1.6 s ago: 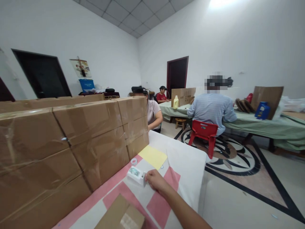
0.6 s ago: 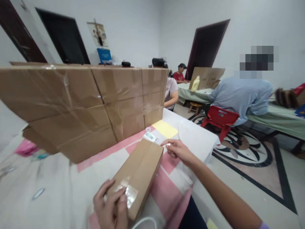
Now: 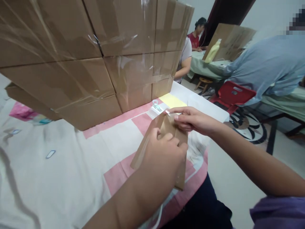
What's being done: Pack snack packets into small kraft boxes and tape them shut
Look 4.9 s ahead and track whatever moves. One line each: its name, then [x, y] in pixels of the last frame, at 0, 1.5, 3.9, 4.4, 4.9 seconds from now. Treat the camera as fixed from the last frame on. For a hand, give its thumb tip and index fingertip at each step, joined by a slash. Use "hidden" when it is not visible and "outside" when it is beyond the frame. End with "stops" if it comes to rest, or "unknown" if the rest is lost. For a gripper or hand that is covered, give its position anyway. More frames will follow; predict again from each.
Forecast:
taped closed kraft box: [161, 141] [162, 136] [163, 133] [171, 146] [153, 158]
strip of clear tape: [168, 114] [150, 127] [151, 125] hidden hidden
left hand: [180, 156]/[178, 157] [162, 150]/[165, 143] [167, 148]/[166, 146] [169, 136]/[156, 122] [165, 150]/[156, 135]
right hand: [172, 120]/[166, 118] [143, 126]/[149, 123] [182, 135]/[197, 129] [190, 149]/[202, 158] [185, 138]/[178, 134]

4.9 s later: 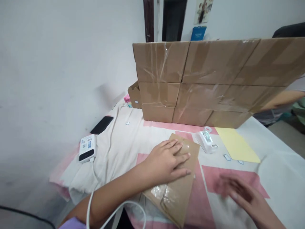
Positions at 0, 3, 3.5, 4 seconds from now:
taped closed kraft box: [174, 180] [284, 129] [284, 129] hidden
right hand: [225, 192]/[217, 179] [103, 170]/[103, 151] unknown

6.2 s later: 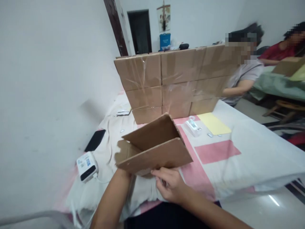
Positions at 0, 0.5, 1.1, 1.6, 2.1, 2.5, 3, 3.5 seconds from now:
open kraft box with flaps: [155, 148] [180, 164] [187, 152] hidden hidden hidden hidden hidden
pink wet wipes pack: hidden hidden [146, 120] [161, 153] [162, 179] [154, 190] [157, 204] hidden
right hand: [157, 177]/[150, 173] [224, 177]/[227, 157] [199, 159]/[207, 136] [214, 171]/[244, 150] [181, 188]/[172, 166] [177, 192]/[169, 179] [179, 203]/[179, 192] [182, 225]/[188, 228]

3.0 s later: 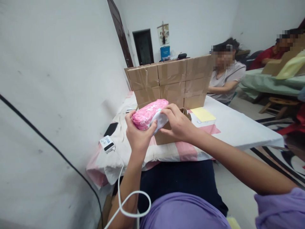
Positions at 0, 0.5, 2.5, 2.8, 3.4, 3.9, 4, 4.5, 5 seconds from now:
open kraft box with flaps: [169, 132] [169, 132] [164, 120] [164, 122] [171, 123] [175, 122] [175, 124] [173, 125] [174, 128]
pink wet wipes pack: [151, 115] [150, 115] hidden [169, 105] [172, 117] [173, 122] [173, 124] [173, 125] [173, 127]
left hand: [155, 121]/[137, 111] [157, 125]/[133, 117] [159, 129]/[156, 122] [157, 130]/[158, 128] [157, 131]/[157, 129] [161, 129]/[163, 126] stops

